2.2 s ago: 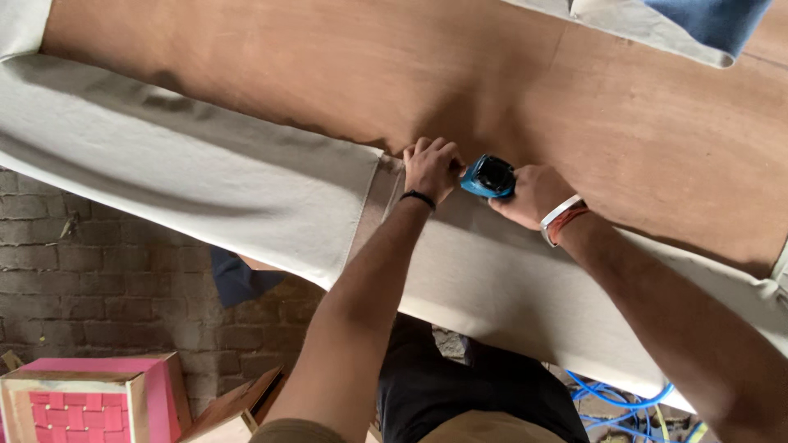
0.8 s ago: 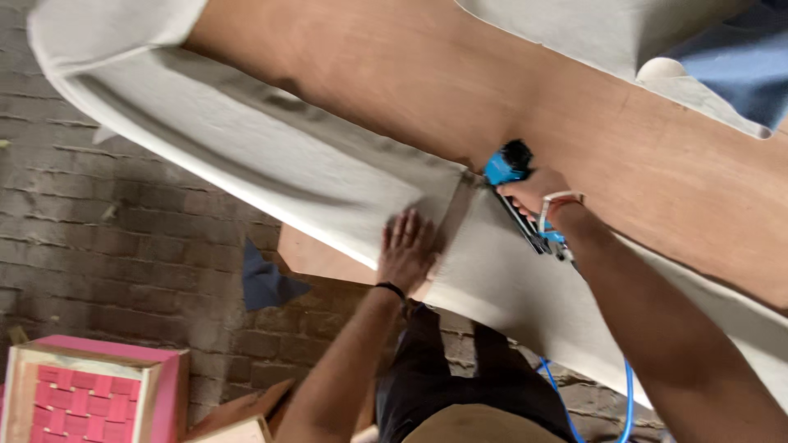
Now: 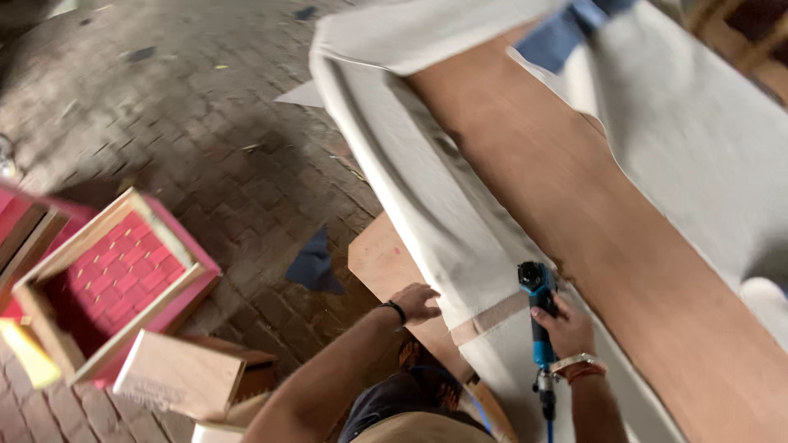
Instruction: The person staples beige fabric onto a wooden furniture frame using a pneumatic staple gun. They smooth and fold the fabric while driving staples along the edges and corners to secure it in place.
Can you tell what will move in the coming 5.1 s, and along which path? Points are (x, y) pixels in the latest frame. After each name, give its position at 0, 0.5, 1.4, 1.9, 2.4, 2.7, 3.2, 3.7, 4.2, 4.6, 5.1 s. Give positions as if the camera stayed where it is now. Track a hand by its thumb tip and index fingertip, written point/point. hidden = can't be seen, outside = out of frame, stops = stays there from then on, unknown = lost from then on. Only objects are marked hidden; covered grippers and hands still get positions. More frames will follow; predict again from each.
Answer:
blue pneumatic staple gun with hose: (538, 308) (467, 255) (418, 184) (477, 144) (472, 150) (472, 150) (472, 150) (482, 154) (406, 90) (401, 90) (502, 192)
beige upholstery cover with tan stripe: (486, 308) (486, 308) (486, 308) (486, 308) (486, 308) (441, 243) (443, 244) (433, 237) (417, 237) (415, 234) (426, 246)
left hand: (439, 311)/(438, 293) (352, 274)/(348, 263) (318, 186)/(322, 185) (374, 126)/(376, 110) (379, 124)/(394, 109) (381, 127)/(395, 110) (383, 124)/(397, 112) (383, 126)/(398, 110) (383, 131)/(399, 115) (382, 132)/(397, 115) (377, 151)/(383, 128)
right hand: (534, 310)/(549, 292) (464, 256)/(472, 236) (421, 194)/(442, 187) (467, 163)/(483, 153) (409, 131)/(424, 124) (400, 120)/(409, 128) (413, 122)/(416, 125) (468, 173)/(499, 169) (409, 122)/(419, 125) (407, 125)/(416, 130) (493, 220)/(522, 215)

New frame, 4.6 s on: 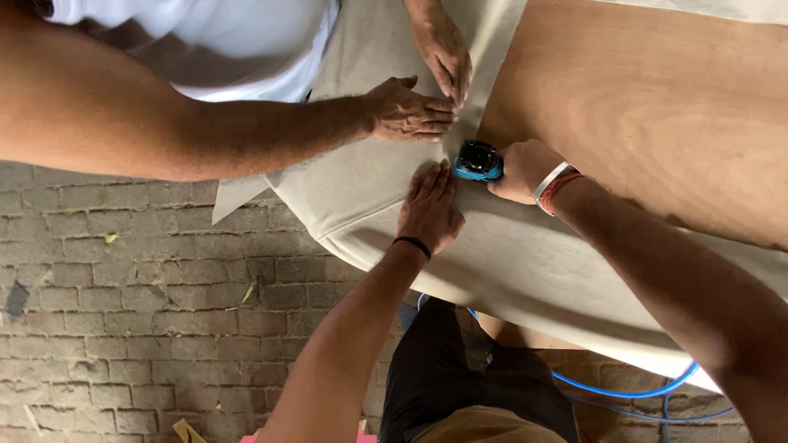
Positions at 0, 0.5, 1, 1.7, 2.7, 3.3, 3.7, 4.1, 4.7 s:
blue pneumatic staple gun with hose: (481, 164) (735, 185) (719, 197) (719, 197) (718, 194) (512, 233) (503, 235) (480, 230) (654, 361)
beige upholstery cover with tan stripe: (591, 283) (618, 288) (630, 284) (620, 274) (629, 294) (624, 308) (627, 316) (615, 315) (722, 341)
left hand: (458, 213)/(449, 171) (473, 240)/(449, 204) (465, 233)/(444, 199) (473, 238)/(459, 201) (472, 204)/(483, 184) (470, 213)/(467, 209) (472, 210)/(477, 211) (476, 192)/(501, 194) (536, 224)/(526, 213)
right hand: (498, 185)/(505, 176) (686, 201)/(727, 169) (471, 199)/(483, 185) (458, 182)/(473, 181) (668, 212)/(728, 184) (481, 253)/(487, 256) (475, 255)/(482, 259) (460, 251)/(468, 253) (597, 339)/(609, 347)

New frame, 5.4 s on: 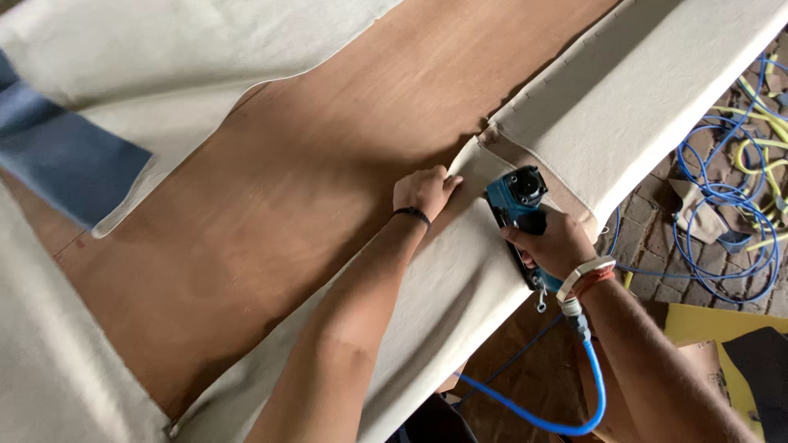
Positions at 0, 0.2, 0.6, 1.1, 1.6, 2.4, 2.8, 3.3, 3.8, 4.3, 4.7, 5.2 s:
blue pneumatic staple gun with hose: (526, 219) (521, 192) (502, 160) (482, 176) (478, 178) (449, 209) (436, 225) (408, 236) (398, 244) (397, 247) (395, 244) (439, 265)
beige upholstery cover with tan stripe: (492, 240) (487, 242) (483, 241) (481, 259) (467, 263) (476, 269) (454, 284) (446, 294) (446, 299) (433, 300) (442, 276) (480, 240)
left hand: (456, 176)/(437, 185) (455, 175)/(436, 188) (451, 173)/(434, 191) (444, 175)/(436, 188) (424, 207)/(402, 226) (409, 215)/(395, 233) (387, 239)/(367, 257) (385, 231)/(371, 250) (337, 271)/(318, 291) (338, 268)/(321, 286) (331, 271)/(318, 283) (314, 328)/(304, 313)
right hand: (505, 234)/(519, 238) (505, 209)/(517, 216) (496, 182)/(507, 193) (477, 198)/(488, 209) (473, 201)/(482, 211) (448, 231)/(459, 239) (440, 240)/(450, 247) (410, 260)/(420, 266) (406, 260)/(416, 268) (407, 262)/(417, 271) (402, 261)/(412, 265) (420, 263)/(425, 261)

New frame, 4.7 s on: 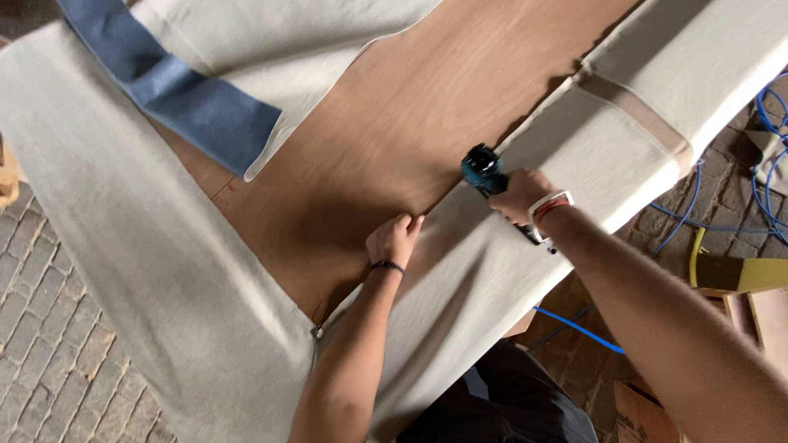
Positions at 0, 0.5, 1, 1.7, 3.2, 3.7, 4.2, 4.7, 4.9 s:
blue pneumatic staple gun with hose: (492, 182) (530, 192) (733, 237) (779, 240) (604, 228) (524, 228) (450, 256) (445, 260) (453, 267)
beige upholstery cover with tan stripe: (529, 215) (510, 202) stops
left hand: (420, 217)/(407, 230) (413, 263)/(403, 251) (684, 285)/(668, 227) (781, 341)/(752, 275) (544, 236)/(572, 261) (446, 310)/(437, 307) (384, 310)/(367, 298) (373, 313)/(339, 294) (389, 303)/(355, 278)
right hand: (492, 202)/(500, 207) (518, 198)/(519, 197) (745, 244)/(687, 221) (762, 233)/(745, 229) (626, 228)/(570, 219) (513, 240)/(510, 234) (456, 276)/(437, 234) (453, 293)/(432, 258) (455, 300)/(433, 261)

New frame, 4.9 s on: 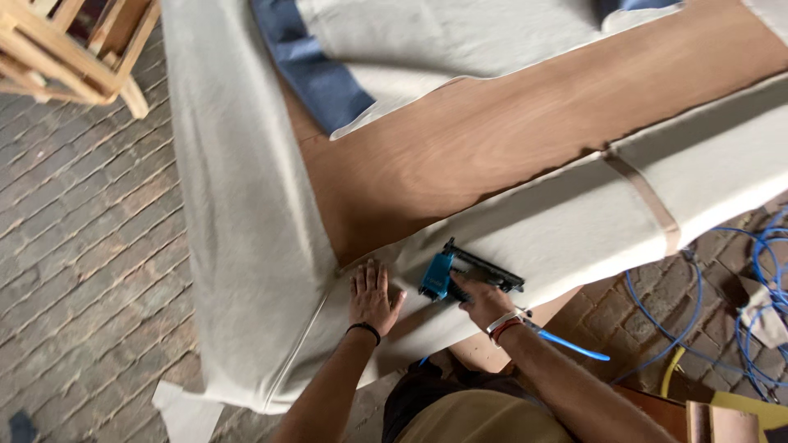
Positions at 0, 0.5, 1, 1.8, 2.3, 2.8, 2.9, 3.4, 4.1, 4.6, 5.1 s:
blue pneumatic staple gun with hose: (465, 278) (494, 275) (495, 277) (499, 278) (498, 281) (498, 287) (498, 288) (557, 244) (576, 209) (595, 224) (595, 224)
beige upholstery cover with tan stripe: (523, 234) (523, 234) (523, 234) (523, 234) (523, 234) (523, 234) (523, 234) (523, 234) (523, 234) (523, 234) (508, 264)
left hand: (402, 292)/(381, 262) (431, 295)/(412, 259) (430, 295)/(412, 258) (433, 297)/(415, 260) (433, 298)/(414, 261) (431, 301)/(412, 264) (430, 301)/(410, 264) (439, 290)/(405, 259) (487, 298)/(475, 265) (390, 275)/(371, 251) (451, 325)/(445, 290)
right hand: (458, 307)/(451, 268) (483, 305)/(480, 266) (484, 307)/(482, 268) (487, 308)/(499, 269) (486, 309)/(497, 270) (484, 313)/(495, 274) (485, 314)/(493, 276) (533, 267)/(541, 235) (550, 229)/(559, 198) (535, 268)/(539, 250) (490, 331)/(490, 315)

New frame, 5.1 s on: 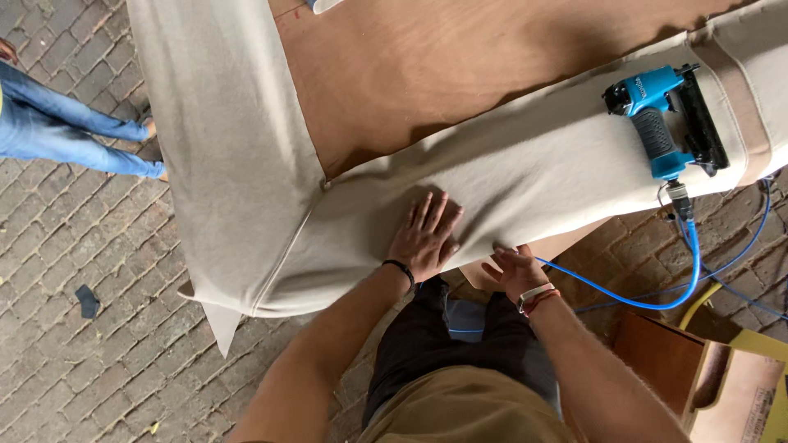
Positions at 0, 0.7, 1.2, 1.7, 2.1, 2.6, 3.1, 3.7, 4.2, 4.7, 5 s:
blue pneumatic staple gun with hose: (664, 122) (664, 122) (664, 122) (664, 122) (665, 124) (639, 103) (633, 99) (658, 111) (609, 113) (576, 96) (580, 95)
beige upholstery cover with tan stripe: (536, 178) (540, 200) (541, 179) (559, 159) (553, 154) (553, 154) (553, 154) (548, 167) (528, 169) stops
left hand: (457, 244)/(455, 205) (463, 262)/(475, 223) (518, 256)/(541, 199) (590, 222)/(593, 161) (615, 205)/(608, 143) (622, 190)/(606, 130) (547, 174)/(530, 132) (481, 128)/(469, 118) (468, 125)/(459, 126) (464, 117)/(459, 124) (466, 118)/(460, 124)
right hand: (502, 253)/(506, 235) (510, 261)/(503, 262) (493, 261)/(488, 267) (609, 228)/(599, 231) (642, 181)/(667, 154) (626, 154)/(650, 112) (620, 136)/(647, 70) (632, 141)/(679, 83) (584, 141)/(618, 86) (554, 111)/(563, 110) (564, 108)/(569, 115)

